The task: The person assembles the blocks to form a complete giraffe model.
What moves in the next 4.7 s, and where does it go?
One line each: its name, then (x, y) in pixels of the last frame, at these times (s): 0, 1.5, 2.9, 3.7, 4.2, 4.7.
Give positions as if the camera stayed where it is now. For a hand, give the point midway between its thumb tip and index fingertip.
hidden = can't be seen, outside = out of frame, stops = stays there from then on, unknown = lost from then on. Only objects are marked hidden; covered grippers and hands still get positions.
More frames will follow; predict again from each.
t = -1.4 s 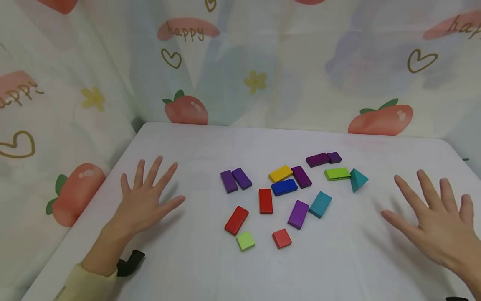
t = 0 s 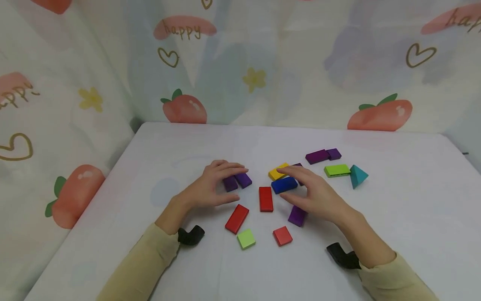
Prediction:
purple rectangular block: (243, 179) (246, 190) (250, 201) (250, 201) (250, 201) (252, 194)
red rectangular block: (265, 199) (265, 199) (260, 194) (257, 193) (257, 192) (258, 182)
left hand: (251, 184) (256, 191) (267, 200) (262, 198) (256, 202) (259, 195)

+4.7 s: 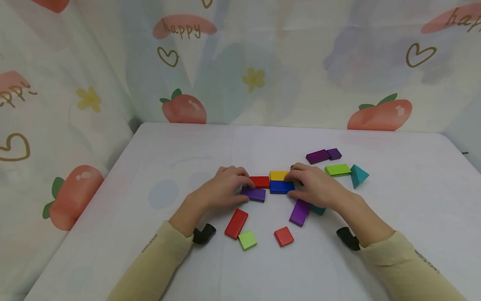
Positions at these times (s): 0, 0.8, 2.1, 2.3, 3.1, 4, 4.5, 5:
blue rectangular block: (282, 187) (286, 202) (281, 204) stops
yellow rectangular block: (280, 176) (282, 176) (282, 176) (282, 176) (282, 176) (282, 178) (282, 188) (281, 190)
left hand: (260, 195) (259, 200) (261, 201) (262, 202) (262, 201) (261, 181) stops
right hand: (294, 189) (296, 204) (291, 207) (291, 206) (292, 203) (294, 180) (294, 188) (294, 190)

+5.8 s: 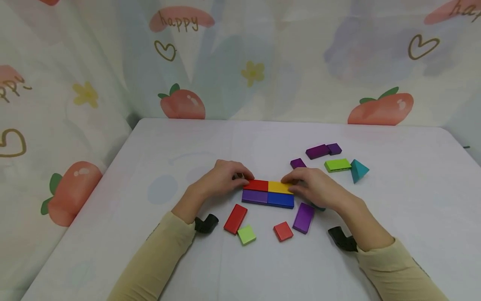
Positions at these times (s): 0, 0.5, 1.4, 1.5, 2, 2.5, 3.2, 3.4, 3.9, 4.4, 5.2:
red rectangular block: (235, 218) (235, 218) (235, 218) (235, 218) (235, 218) (237, 219) (242, 220) (243, 220) (243, 219) (244, 214) (246, 213)
bright purple rectangular block: (304, 217) (304, 217) (304, 217) (304, 217) (304, 217) (304, 220) (292, 223) (292, 223) (291, 222) (291, 220) (288, 219)
left hand: (259, 181) (259, 181) (252, 174) (250, 176) (246, 211) (244, 219) (251, 221) (253, 216) (257, 202) (258, 198) (260, 199)
right hand: (293, 186) (294, 186) (294, 182) (294, 182) (303, 206) (307, 223) (299, 229) (300, 225) (294, 206) stops

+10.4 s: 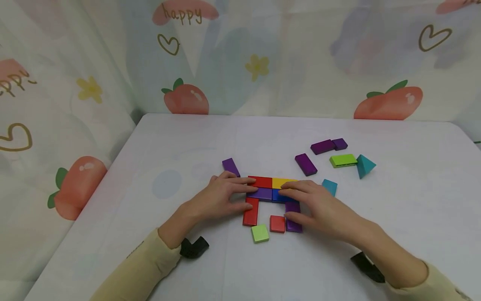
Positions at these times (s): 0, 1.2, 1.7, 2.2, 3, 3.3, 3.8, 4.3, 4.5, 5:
red square block: (277, 224) (288, 223) (296, 244) (297, 246) (295, 239) stops
right hand: (290, 206) (294, 227) (300, 245) (304, 247) (304, 244) (301, 243) (303, 244) (303, 245) (303, 244) (302, 220)

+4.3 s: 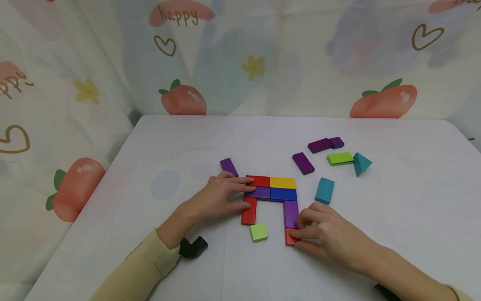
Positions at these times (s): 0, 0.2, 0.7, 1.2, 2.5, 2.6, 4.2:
light green square block: (259, 232) (259, 232) (259, 232) (259, 232) (251, 236) (251, 235) (247, 232)
right hand: (300, 243) (300, 242) (300, 218) (294, 198) (290, 196) stops

